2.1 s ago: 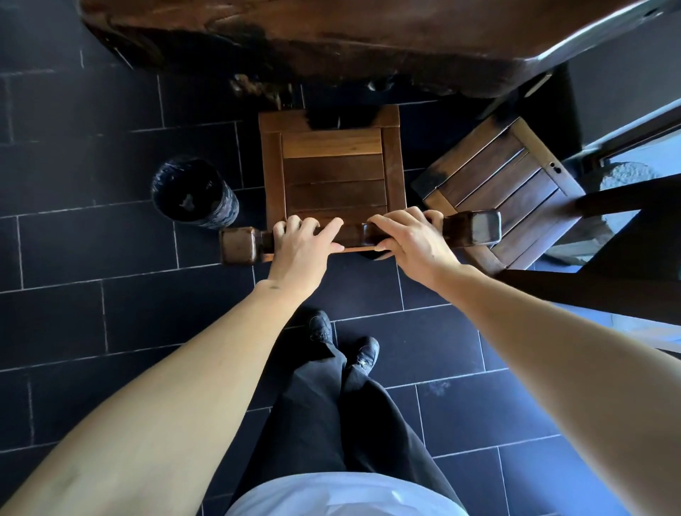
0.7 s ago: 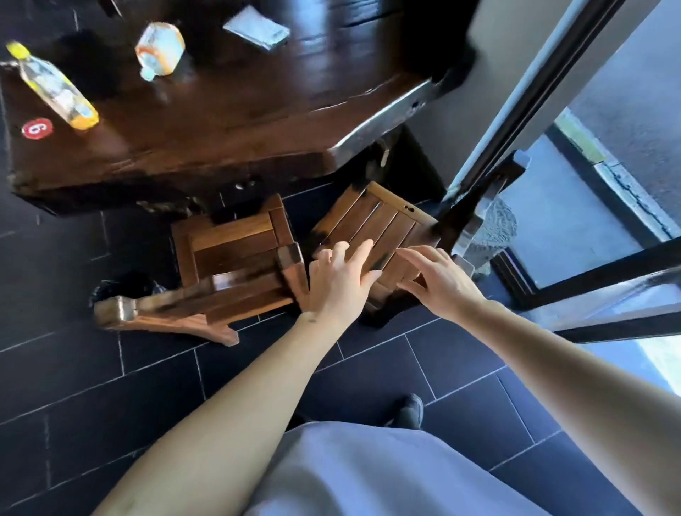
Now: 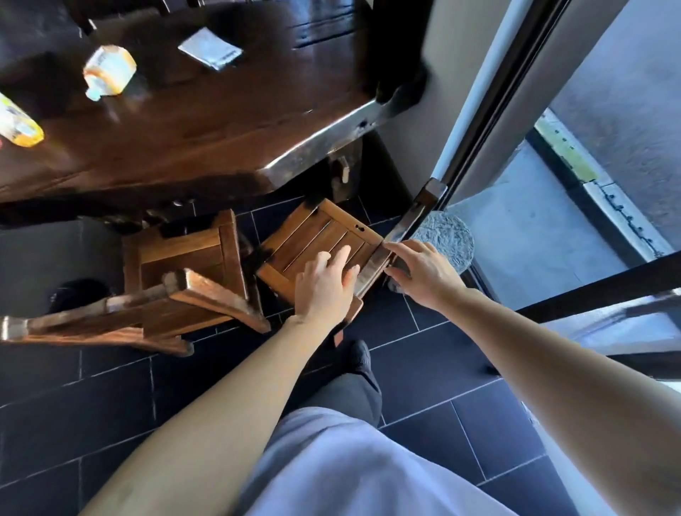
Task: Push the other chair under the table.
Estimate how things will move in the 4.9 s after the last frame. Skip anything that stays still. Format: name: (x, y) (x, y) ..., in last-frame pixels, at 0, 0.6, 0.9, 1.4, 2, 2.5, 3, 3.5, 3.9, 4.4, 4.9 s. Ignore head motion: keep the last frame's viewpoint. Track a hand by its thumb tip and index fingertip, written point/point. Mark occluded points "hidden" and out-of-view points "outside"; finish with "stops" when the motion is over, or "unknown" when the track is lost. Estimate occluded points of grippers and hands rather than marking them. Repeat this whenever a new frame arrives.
wooden chair with a keyhole mark on its seat: (346, 255) (346, 255) (346, 255) (346, 255) (331, 256) (333, 256) (336, 265) (345, 268) (337, 270) (320, 267) (315, 250)
left hand: (353, 266)/(344, 246) (378, 227)/(364, 205) (372, 227)/(355, 206) (378, 255)/(364, 236) (376, 272)/(366, 252) (372, 273)/(367, 254) (355, 301)/(358, 275) (351, 310)/(357, 288) (336, 316)/(345, 293) (306, 308)/(316, 290) (296, 284)/(306, 265)
right hand: (387, 267)/(386, 243) (397, 222)/(387, 203) (390, 221)/(375, 204) (395, 241)/(373, 231) (395, 243)/(380, 236) (395, 243)/(381, 232) (392, 278)/(385, 264) (411, 286)/(401, 272) (403, 286)/(393, 277) (366, 289)/(362, 278) (355, 266)/(353, 257)

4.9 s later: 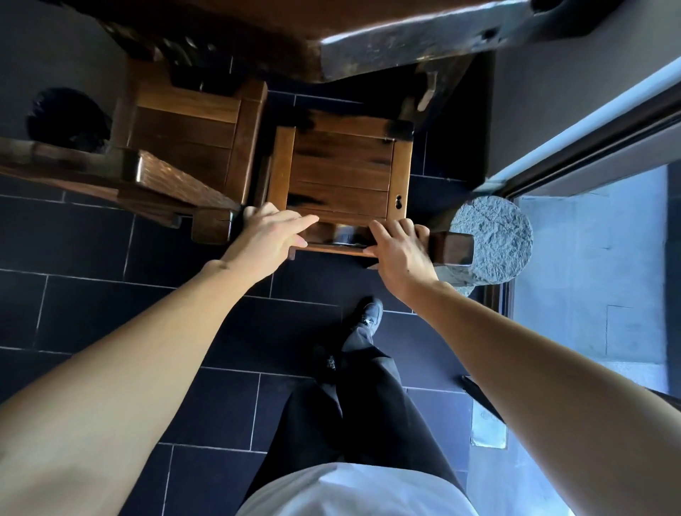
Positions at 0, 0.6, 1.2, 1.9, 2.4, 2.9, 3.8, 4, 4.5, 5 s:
wooden chair with a keyhole mark on its seat: (340, 188) (342, 170) (341, 172) (342, 167) (341, 166) (361, 152) stops
left hand: (288, 236)/(310, 217) (288, 202)/(314, 185) (285, 194)/(314, 181) (284, 184)/(311, 171) (287, 188)/(311, 173) (297, 207)/(301, 173) (56, 298)/(55, 251) outside outside outside
right hand: (372, 247)/(375, 234) (375, 213)/(377, 201) (374, 213)/(373, 196) (373, 202)/(371, 184) (367, 205)/(370, 189) (324, 205)/(344, 174) (119, 295)/(128, 237) outside outside outside

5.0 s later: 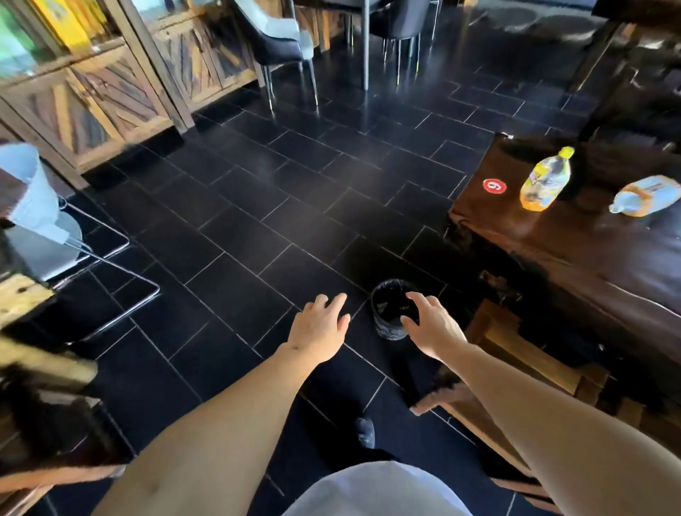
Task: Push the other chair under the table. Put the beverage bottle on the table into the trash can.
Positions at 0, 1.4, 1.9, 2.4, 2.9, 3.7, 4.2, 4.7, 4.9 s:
yellow-capped iced tea bottle: (546, 181) (546, 181) (546, 181) (546, 181) (554, 180) (575, 195) (545, 194) (434, 189) (394, 196)
left hand: (345, 313)/(341, 294) (437, 123)/(448, 121) (493, 137)/(523, 133) (525, 152)/(558, 151) (544, 165)/(573, 160) (572, 181)/(595, 181) (549, 179)/(573, 189) (441, 177)/(455, 195) (401, 185)/(412, 204)
right hand: (403, 315)/(409, 292) (450, 149)/(468, 153) (495, 161)/(514, 179) (522, 167)/(545, 181) (536, 179)/(573, 184) (563, 189)/(596, 206) (540, 182)/(552, 205) (434, 176)/(420, 195) (395, 184)/(377, 203)

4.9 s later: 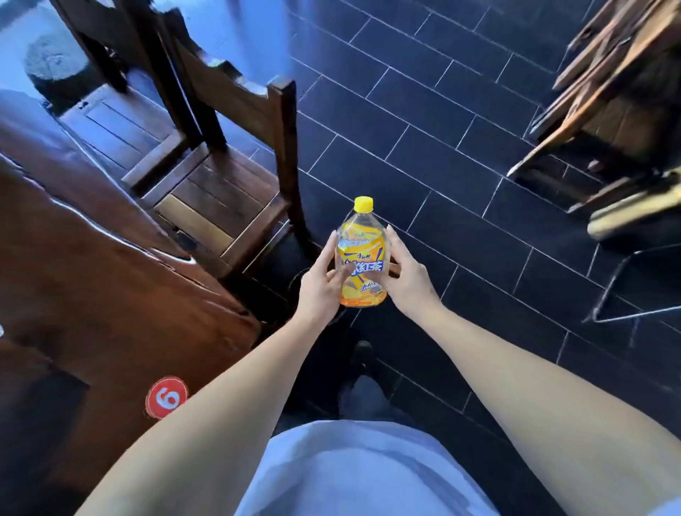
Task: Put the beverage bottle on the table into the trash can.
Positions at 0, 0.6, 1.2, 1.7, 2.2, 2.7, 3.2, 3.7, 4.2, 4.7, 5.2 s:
yellow-capped iced tea bottle: (362, 257) (371, 265) (332, 292) (317, 289) stops
left hand: (355, 264)/(336, 232) (366, 268)/(351, 248) (327, 299)/(315, 288) (315, 295)/(302, 285) (318, 291)/(301, 282) (330, 291)/(319, 272) (203, 343)/(175, 319) outside outside outside outside
right hand: (363, 269)/(389, 226) (373, 275)/(387, 241) (332, 299)/(342, 280) (320, 297)/(329, 280) (323, 296)/(331, 276) (336, 289)/(338, 268) (242, 327)/(240, 286) outside outside outside outside

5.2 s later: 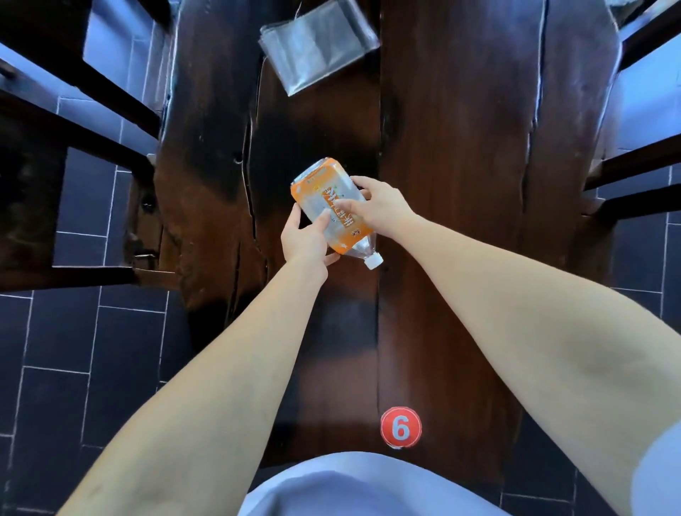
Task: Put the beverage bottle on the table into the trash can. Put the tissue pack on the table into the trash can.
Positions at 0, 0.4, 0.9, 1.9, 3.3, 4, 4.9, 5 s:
white-capped bottle with orange label: (334, 209) (366, 254) outside (499, 474) (492, 395) (540, 468) stops
left hand: (332, 214)/(304, 203) (358, 258)/(330, 228) outside/(513, 470) (503, 472)/(499, 447) (491, 405)/(493, 388) outside/(559, 498) (274, 303)/(235, 255) (264, 254)/(226, 213)
right hand: (336, 200)/(348, 177) (373, 255)/(388, 233) outside (517, 484)/(520, 475) (494, 411)/(509, 404) outside (367, 322)/(397, 266) (365, 269)/(396, 218)

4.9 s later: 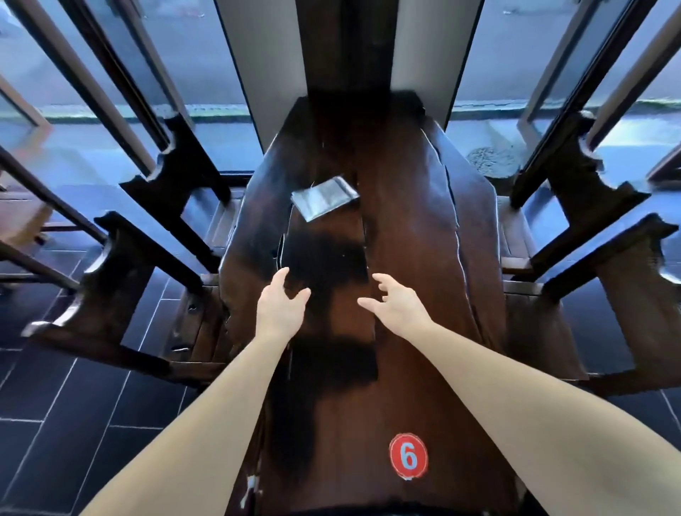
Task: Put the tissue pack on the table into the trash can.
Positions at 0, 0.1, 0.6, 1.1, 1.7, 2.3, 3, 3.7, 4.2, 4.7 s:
clear plastic tissue pack: (325, 198) (325, 198) (325, 198) (329, 196) (330, 207) (374, 250) (479, 443) outside outside (532, 499)
left hand: (307, 290)/(286, 269) (302, 267)/(281, 251) (311, 203)/(299, 191) (315, 196)/(311, 181) (321, 205)/(309, 194) (360, 247)/(357, 226) (465, 436)/(461, 390) outside outside/(562, 507) (536, 484)/(553, 499)
right hand: (361, 298)/(375, 273) (357, 272)/(372, 252) (343, 201)/(355, 202) (338, 206)/(351, 205) (342, 207)/(352, 198) (394, 254)/(397, 235) (516, 463)/(524, 424) outside outside (526, 510)/(529, 510)

